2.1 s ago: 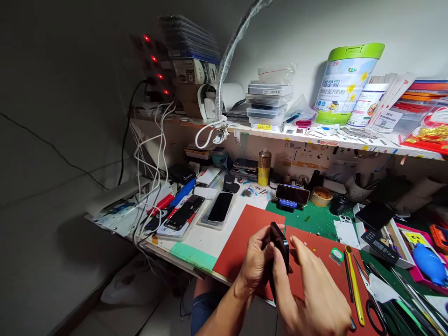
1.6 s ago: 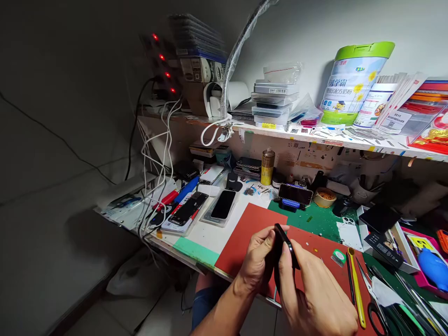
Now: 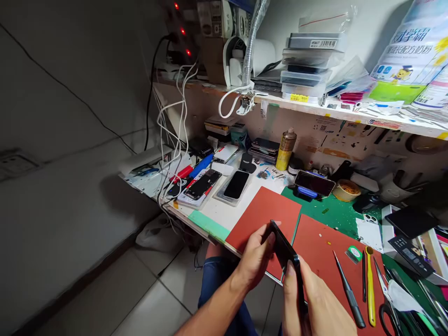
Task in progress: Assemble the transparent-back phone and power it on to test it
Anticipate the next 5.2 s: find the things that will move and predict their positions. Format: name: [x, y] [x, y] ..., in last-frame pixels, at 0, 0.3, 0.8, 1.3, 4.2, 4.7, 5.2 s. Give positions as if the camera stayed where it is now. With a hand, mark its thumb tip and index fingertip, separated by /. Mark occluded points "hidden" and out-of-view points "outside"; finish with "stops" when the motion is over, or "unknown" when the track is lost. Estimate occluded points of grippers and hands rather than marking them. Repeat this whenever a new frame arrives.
transparent-back smartphone: [287, 257] [291, 255] [292, 255] [295, 244] [292, 234] [289, 229] [291, 233]
left hand: [277, 233]/[281, 224] [279, 232]/[283, 224] [279, 231]/[285, 225] [272, 234]/[269, 214] [289, 252]/[295, 229] [289, 248]/[294, 228] [287, 252]/[295, 230]
right hand: [291, 272]/[290, 253] [298, 266]/[294, 252] [296, 268]/[300, 241] [316, 242]/[320, 238] [297, 256]/[302, 225] unknown

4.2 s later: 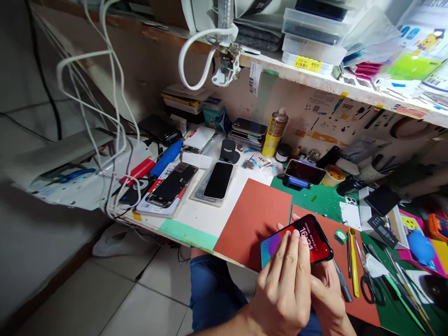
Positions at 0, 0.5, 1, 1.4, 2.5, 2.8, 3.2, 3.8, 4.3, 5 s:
transparent-back smartphone: [298, 245] [295, 241] [298, 245] [296, 247] [262, 231] stops
left hand: [301, 274]/[304, 242] [299, 267]/[302, 240] [300, 276]/[304, 242] [302, 279]/[305, 246] [256, 246]/[260, 225] [257, 246]/[261, 224] [257, 244]/[263, 229] [255, 244]/[263, 229] [255, 245]/[263, 229] [253, 245]/[259, 226]

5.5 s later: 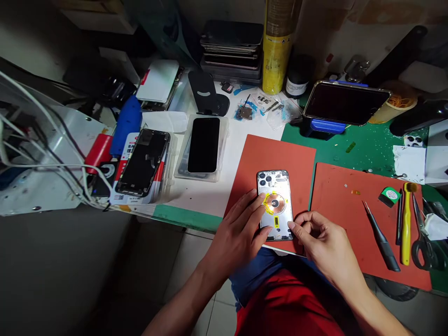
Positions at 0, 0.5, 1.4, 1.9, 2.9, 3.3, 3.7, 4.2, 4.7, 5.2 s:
small yellow tape strip: [277, 222] [277, 222] [277, 222] [277, 222] [276, 223] [278, 223] [279, 222] [279, 219] [284, 203] [289, 186]
left hand: [266, 226]/[271, 204] [256, 235]/[268, 228] [267, 242]/[276, 234] [266, 242]/[275, 234] [268, 242]/[275, 233] [267, 242]/[275, 234] [267, 242]/[275, 234] [267, 242]/[275, 234] [267, 242]/[275, 230] [269, 202]/[281, 192]
right hand: [290, 221]/[295, 228] [311, 241]/[305, 236] [281, 220]/[269, 219] [281, 218]/[269, 217] [282, 220]/[266, 218] [280, 219]/[269, 221] [281, 216]/[275, 222] [288, 224]/[284, 231] [301, 202]/[305, 213] [294, 184]/[296, 186]

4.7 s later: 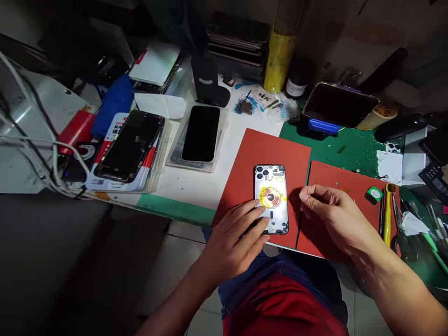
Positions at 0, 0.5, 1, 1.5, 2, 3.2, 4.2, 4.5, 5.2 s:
small yellow tape strip: [280, 197] [287, 180] [286, 178] [290, 177] stops
white desk drawer: hidden hidden hidden hidden hidden [410, 289] [424, 315] stops
left hand: [262, 234]/[272, 222] [267, 194]/[279, 184] [277, 194]/[285, 184] [270, 205]/[282, 202] [229, 255]/[235, 252] [348, 320]/[349, 315] [251, 228]/[250, 221] unknown
right hand: [299, 193]/[301, 206] [292, 177]/[293, 180] [293, 176]/[291, 180] [320, 240]/[321, 255] [333, 266]/[331, 251] [399, 293]/[407, 286] [402, 299]/[402, 290] [444, 320]/[446, 314] outside

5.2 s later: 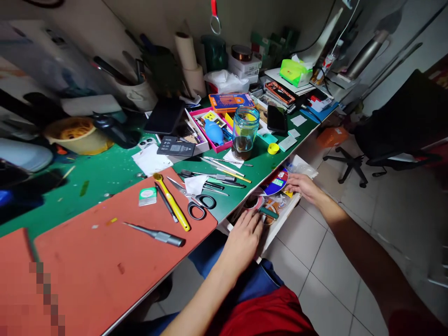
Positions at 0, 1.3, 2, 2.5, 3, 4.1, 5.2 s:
red tape roll: hidden [276, 182] hidden hidden [169, 334] outside outside
left hand: [256, 234]/[263, 221] [251, 213]/[258, 199] [277, 252]/[276, 248] unknown

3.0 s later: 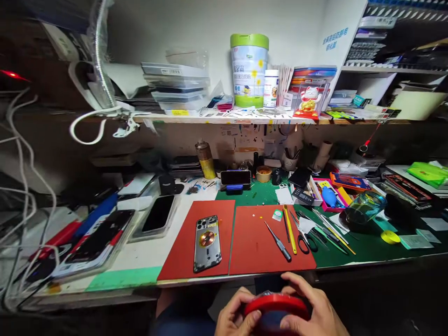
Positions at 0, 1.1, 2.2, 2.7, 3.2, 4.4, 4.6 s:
red tape roll: [277, 308] [266, 308] [261, 322] [265, 316] [272, 306] [263, 314] [265, 314]
left hand: [253, 312]/[254, 310] [263, 317]/[267, 313] [261, 326]/[265, 326] [266, 322]/[269, 323] [267, 310]/[268, 312] [257, 320]/[262, 327] [259, 318]/[263, 330]
right hand: [280, 320]/[278, 284] [283, 316]/[272, 303] [280, 326]/[273, 326] [278, 307]/[281, 321] [286, 322]/[281, 296] [280, 327]/[268, 322] [280, 326]/[268, 323]

